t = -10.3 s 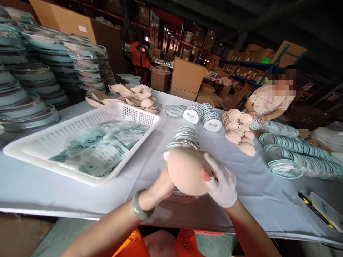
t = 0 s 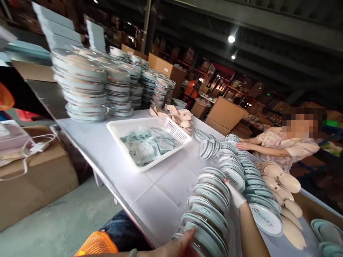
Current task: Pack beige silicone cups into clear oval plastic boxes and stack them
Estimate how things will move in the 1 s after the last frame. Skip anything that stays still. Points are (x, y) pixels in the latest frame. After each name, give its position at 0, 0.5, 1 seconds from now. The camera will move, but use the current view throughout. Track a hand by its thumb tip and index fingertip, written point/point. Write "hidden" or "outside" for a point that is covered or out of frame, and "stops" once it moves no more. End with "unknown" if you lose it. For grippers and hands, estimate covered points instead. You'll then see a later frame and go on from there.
stack of clear oval plastic boxes: (207, 212) (163, 176) (71, 93)
left hand: (191, 224)/outside (61, 225)/(100, 210) (71, 124)/(67, 125)

